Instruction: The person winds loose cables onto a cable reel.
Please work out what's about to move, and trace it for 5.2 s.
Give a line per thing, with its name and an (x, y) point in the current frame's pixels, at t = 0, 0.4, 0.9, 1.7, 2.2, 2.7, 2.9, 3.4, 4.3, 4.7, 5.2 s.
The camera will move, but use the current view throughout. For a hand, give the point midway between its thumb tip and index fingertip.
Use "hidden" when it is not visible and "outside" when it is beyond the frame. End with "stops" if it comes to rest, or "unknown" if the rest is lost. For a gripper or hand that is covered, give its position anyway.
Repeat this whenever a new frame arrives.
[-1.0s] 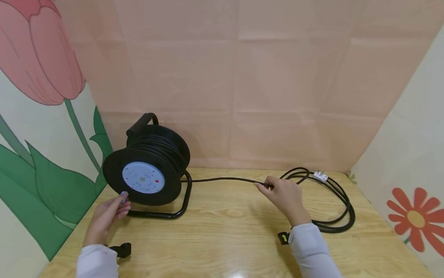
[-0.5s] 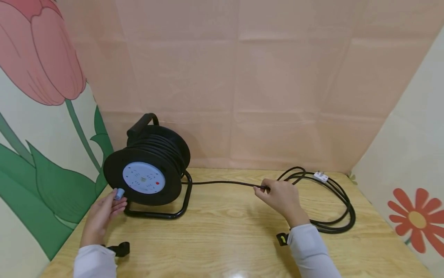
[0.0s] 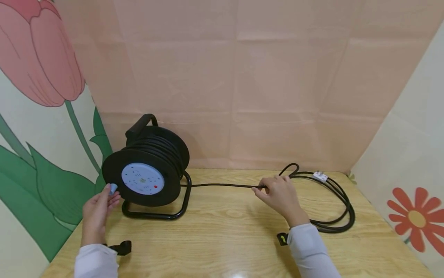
black power cable with white plug: (291, 175) (294, 174) (272, 182) (289, 175) (291, 175) (291, 174) (288, 175) (285, 178) (279, 195) (279, 198) (280, 199)
left hand: (123, 186) (120, 180) (119, 177) (118, 170) (115, 166) (123, 159) (127, 158) (141, 157) (168, 164) (180, 172) (187, 181)
right hand: (268, 191) (270, 190) (277, 184) (266, 190) (265, 188) (264, 187) (262, 188) (260, 192) (244, 194) (236, 196) (229, 192)

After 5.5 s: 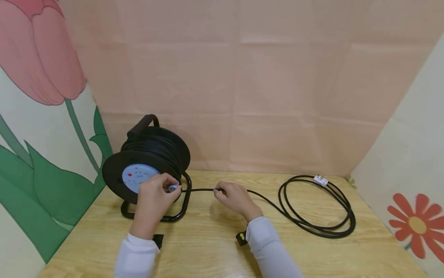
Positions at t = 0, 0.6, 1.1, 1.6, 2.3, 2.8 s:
left hand: (189, 186) (188, 190) (185, 199) (183, 202) (181, 205) (181, 206)
right hand: (225, 193) (221, 197) (215, 198) (214, 204) (248, 211) (278, 215)

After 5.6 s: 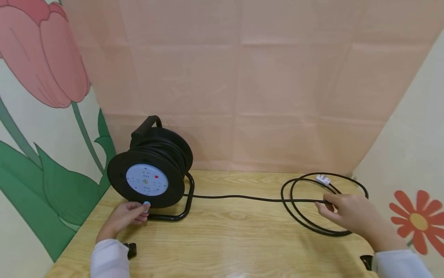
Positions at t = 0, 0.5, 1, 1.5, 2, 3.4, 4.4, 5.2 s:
black power cable with white plug: (291, 200) (292, 202) (291, 200) (290, 199) (290, 201) (287, 204) (284, 206) (281, 207)
left hand: (160, 209) (152, 206) (142, 199) (137, 196) (130, 188) (123, 169) (129, 164) (137, 160)
right hand: (335, 209) (331, 209) (320, 208) (313, 207) (310, 209) (301, 209) (293, 210) (284, 211)

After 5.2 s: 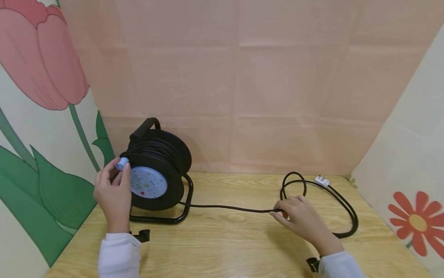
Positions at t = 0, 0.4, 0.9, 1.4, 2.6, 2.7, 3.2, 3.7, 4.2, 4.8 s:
black power cable with white plug: (281, 209) (281, 194) (282, 190) (285, 186) (282, 192) (282, 192) (281, 195) (281, 196) (281, 196) (281, 200)
left hand: (135, 162) (145, 159) (144, 160) (149, 162) (170, 172) (171, 173) (180, 181) (187, 192) (189, 198) (186, 207)
right hand: (284, 213) (277, 214) (276, 210) (272, 205) (253, 204) (251, 204) (241, 204) (227, 204) (220, 202) (208, 204)

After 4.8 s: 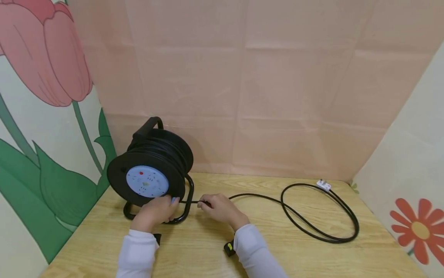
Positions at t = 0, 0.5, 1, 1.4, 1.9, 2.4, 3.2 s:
left hand: (187, 207) (183, 212) (183, 213) (180, 213) (179, 212) stops
right hand: (209, 205) (201, 208) (202, 215) (220, 212) (233, 209) (275, 218) (338, 207)

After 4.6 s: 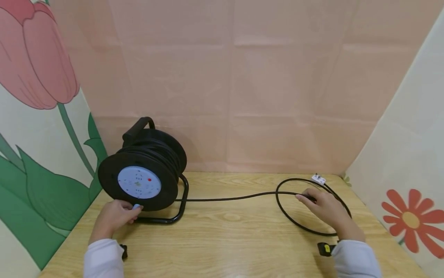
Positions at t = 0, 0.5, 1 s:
left hand: (149, 213) (141, 210) (126, 199)

